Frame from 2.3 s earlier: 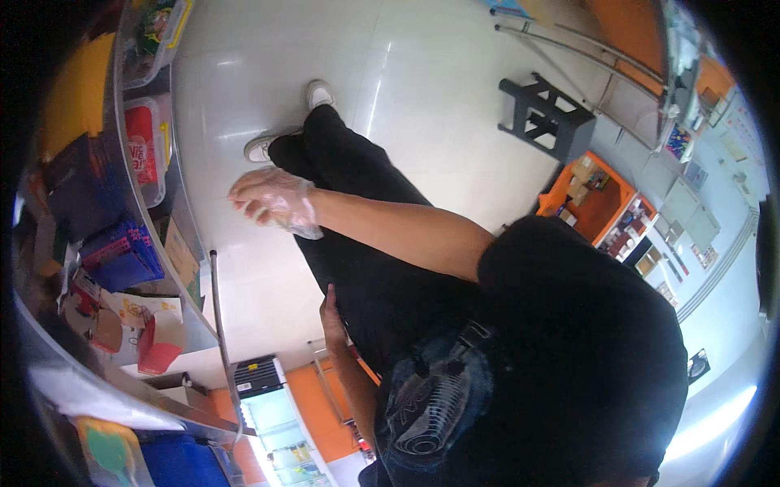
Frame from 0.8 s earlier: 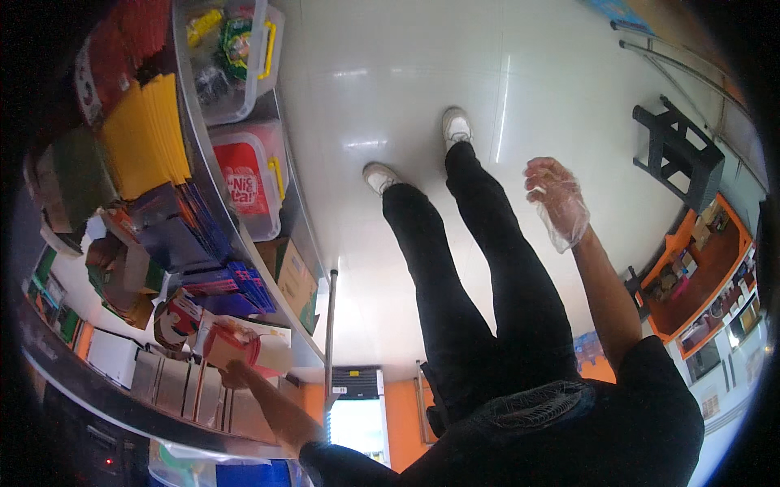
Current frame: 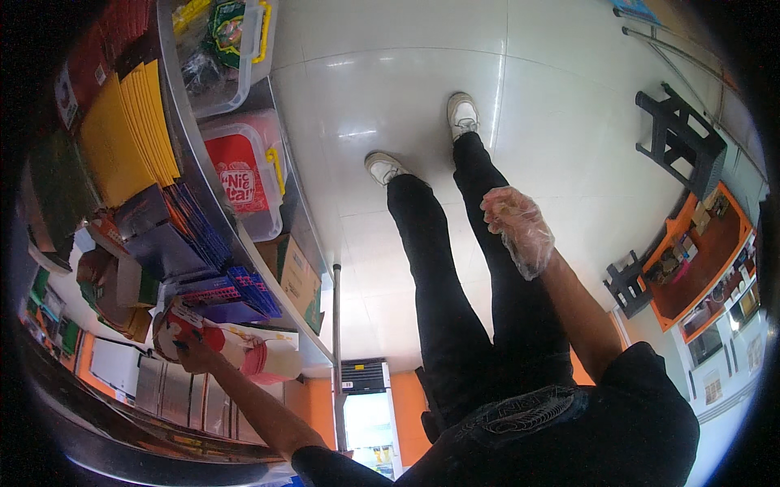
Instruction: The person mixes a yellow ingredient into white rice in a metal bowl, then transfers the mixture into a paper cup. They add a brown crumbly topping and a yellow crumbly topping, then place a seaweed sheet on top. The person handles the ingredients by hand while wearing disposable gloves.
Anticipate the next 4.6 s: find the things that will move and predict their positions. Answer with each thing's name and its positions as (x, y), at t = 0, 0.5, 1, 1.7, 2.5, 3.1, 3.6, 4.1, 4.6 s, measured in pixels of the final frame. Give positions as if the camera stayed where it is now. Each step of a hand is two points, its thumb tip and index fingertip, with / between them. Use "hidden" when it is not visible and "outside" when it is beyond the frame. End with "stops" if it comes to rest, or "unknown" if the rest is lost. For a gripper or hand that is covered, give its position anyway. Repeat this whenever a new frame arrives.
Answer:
left hand: (179, 329)/(182, 341) (193, 336)/(193, 345) (193, 341)/(182, 345) (191, 359)/(187, 363) unknown
right hand: (492, 205)/(487, 200) (502, 198)/(497, 194) (506, 201)/(500, 197) (510, 208)/(503, 203) unknown

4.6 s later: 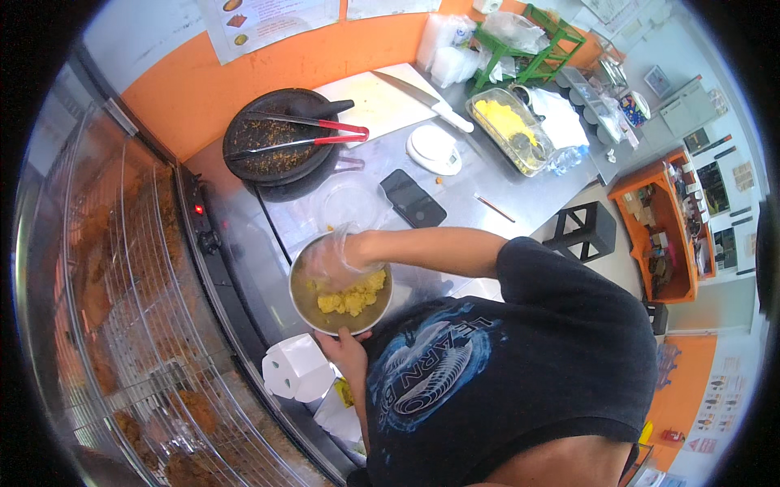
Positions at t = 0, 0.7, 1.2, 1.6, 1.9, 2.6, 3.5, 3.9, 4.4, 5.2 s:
printed paper takeaway cup: (299, 368) (299, 368) (299, 368) (299, 368) (299, 368) (299, 368) (299, 368) (299, 368) (299, 368) (314, 347)
round metal mixing bowl: (340, 284) (351, 284) (371, 287) (373, 287) (375, 286) (384, 281) (391, 279) (397, 274) (399, 272) (411, 268)
portion of yellow rice: (350, 296) (338, 297) (350, 282) (361, 290) (361, 290) (361, 291) (368, 284) (368, 281) (368, 287) (380, 268)
left hand: (340, 327)/(322, 315) (341, 327)/(326, 312) (345, 323)/(337, 307) (342, 321)/(335, 303) (342, 317)/(337, 302) (336, 304)/(331, 292) (353, 314)/(335, 298) (359, 316)/(341, 297) (354, 315)/(336, 298) (342, 370)/(330, 381)
right hand: (347, 299)/(318, 297) (345, 292)/(328, 287) (367, 305)/(346, 303) (376, 298)/(354, 298) (355, 296)/(342, 295) (373, 292)/(352, 288) (384, 303)/(357, 280) (373, 299)/(359, 263) (382, 305)/(360, 291) (380, 270)/(357, 261)

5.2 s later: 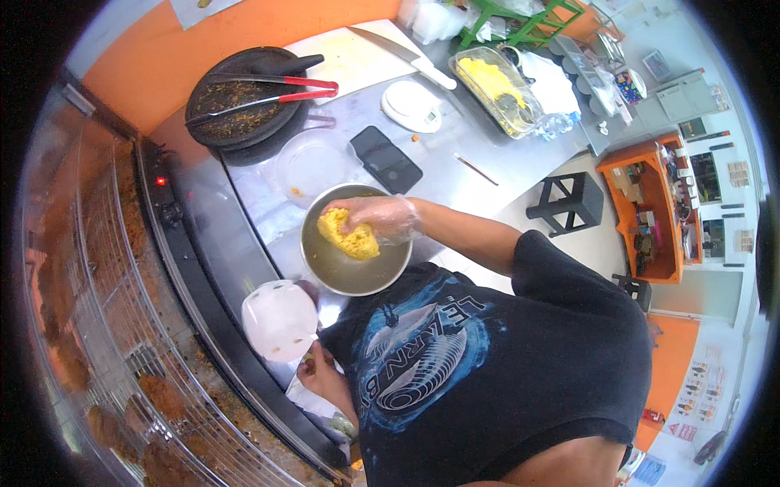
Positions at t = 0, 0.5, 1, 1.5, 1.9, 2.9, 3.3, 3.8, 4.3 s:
printed paper takeaway cup: (280, 320) (244, 297) (241, 261) (232, 267) (262, 275) (280, 259) (283, 250) stops
portion of yellow rice: (347, 234) (348, 222) (323, 218) (211, 255) (264, 273) (288, 268) (286, 249) stops
left hand: (312, 343)/(302, 354) (293, 321)/(224, 325) (274, 285)/(201, 280) (215, 276)/(213, 269) (236, 278)/(232, 271) (250, 272)/(248, 262) stops
right hand: (347, 236)/(324, 226) (350, 220)/(321, 205) (317, 215)/(292, 201) (208, 262)/(192, 236) (244, 260)/(241, 253) (264, 263)/(265, 257) (347, 233)/(346, 219) (358, 244)/(348, 232) (334, 251)/(320, 246)

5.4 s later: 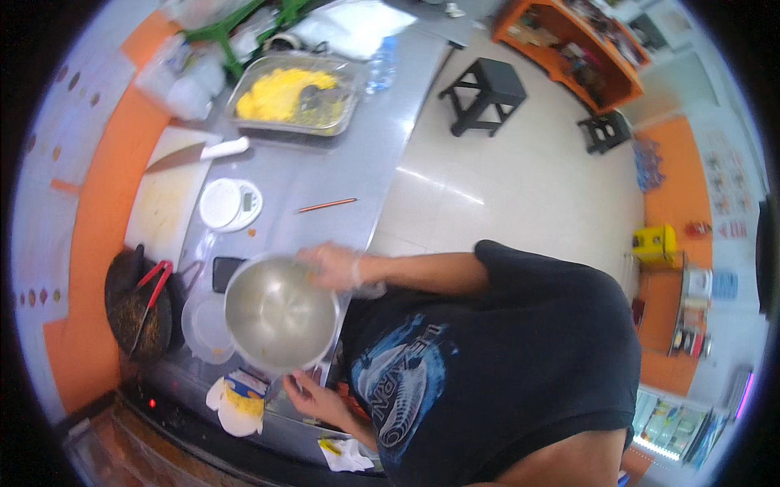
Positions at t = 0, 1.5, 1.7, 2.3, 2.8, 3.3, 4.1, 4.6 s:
round metal mixing bowl: (282, 312) (391, 115) stops
clear round plastic container: (208, 328) (208, 328) (210, 328) (200, 351) (413, 384) (339, 385) (218, 203) (218, 205)
left hand: (296, 368)/(286, 365) (276, 219)/(257, 217) (239, 298)/(224, 303) (244, 340)/(240, 344) (434, 398)/(430, 395) (376, 407)/(366, 402) (240, 230)/(234, 215) (240, 231)/(237, 223)
right hand: (309, 278)/(292, 262) (423, 94)/(430, 85) (328, 150)/(322, 142) (263, 188)/(258, 181) (267, 183)/(262, 183) (262, 183)/(257, 185) stops

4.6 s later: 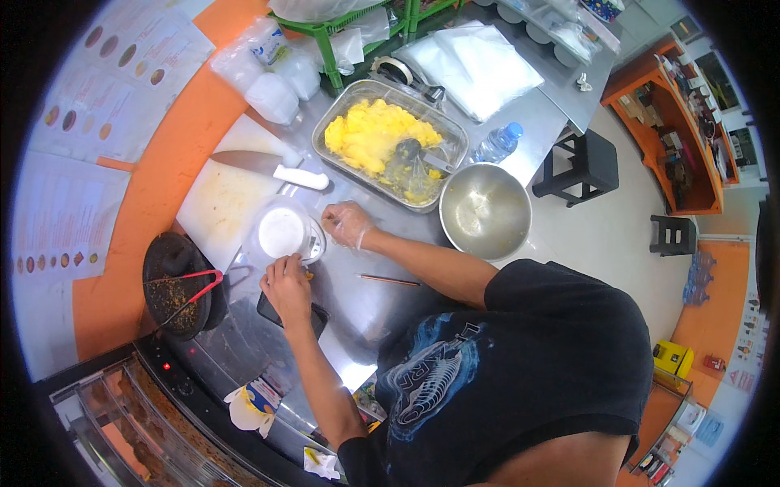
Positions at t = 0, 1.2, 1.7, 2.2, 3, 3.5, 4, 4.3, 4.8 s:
sliding glass warmer door: (140, 426) (140, 426) (140, 426) (140, 426) (140, 426) (140, 426) (142, 427) (146, 419) (199, 486)
left hand: (297, 266)/(297, 257) (318, 249)/(276, 263) (316, 247)/(279, 263) (316, 248)/(276, 265) (323, 254)/(285, 262) (281, 436)/(268, 443) (238, 467)/(231, 465) (224, 461)/(216, 458) (179, 447)/(159, 457)
right hand: (326, 223)/(327, 223) (323, 229)/(297, 213) (325, 228)/(298, 214) (327, 229)/(298, 216) (330, 230)/(310, 217) (324, 249)/(325, 243) (92, 375)/(92, 371) (91, 373)/(89, 366) (115, 453)/(100, 443)

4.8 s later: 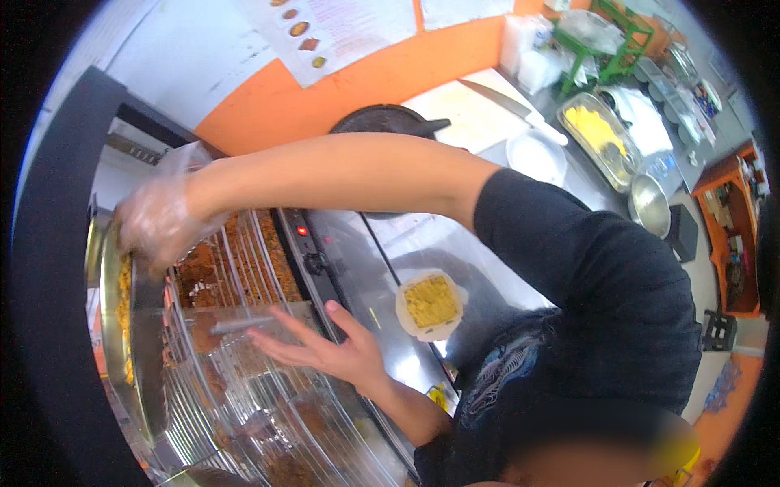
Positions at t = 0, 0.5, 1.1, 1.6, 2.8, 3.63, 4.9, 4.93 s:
sliding glass warmer door: (268, 396) (257, 392) (330, 376) stops
steel tray of brown crumbly topping: (136, 323) (144, 307) (532, 189) (528, 261) (516, 253) (484, 261) (499, 254) (499, 253)
handful of brown crumbly topping: hidden hidden hidden hidden (500, 231) (541, 163) (529, 167) (529, 167)
left hand: (324, 305)/(269, 307) (304, 318)/(247, 346) (487, 292)/(458, 244) (532, 309)/(510, 292) (513, 303)/(490, 286) (485, 312)/(458, 298) (490, 303)/(463, 286) (491, 302)/(463, 286)
right hand: (155, 273)/(134, 248) (161, 281)/(163, 245) (554, 263)/(572, 262) (613, 274)/(608, 254) (503, 265)/(486, 250) (520, 153)/(508, 140) (459, 261)/(446, 251) (459, 265)/(447, 255)

